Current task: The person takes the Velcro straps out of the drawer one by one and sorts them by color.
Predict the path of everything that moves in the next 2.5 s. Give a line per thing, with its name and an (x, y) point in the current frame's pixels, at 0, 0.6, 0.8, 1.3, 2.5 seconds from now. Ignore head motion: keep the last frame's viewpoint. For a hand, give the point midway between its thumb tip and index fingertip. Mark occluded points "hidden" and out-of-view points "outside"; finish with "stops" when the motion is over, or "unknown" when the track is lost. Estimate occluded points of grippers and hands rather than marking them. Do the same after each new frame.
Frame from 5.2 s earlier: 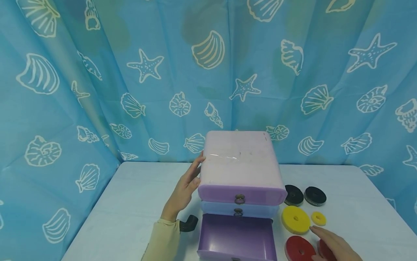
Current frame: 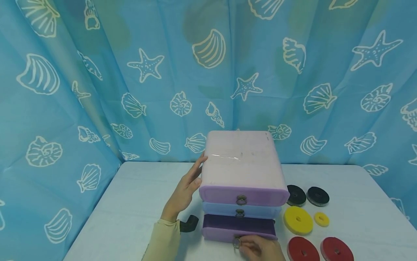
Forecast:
right hand: (240, 241) (240, 233) (240, 232) (240, 227) unknown

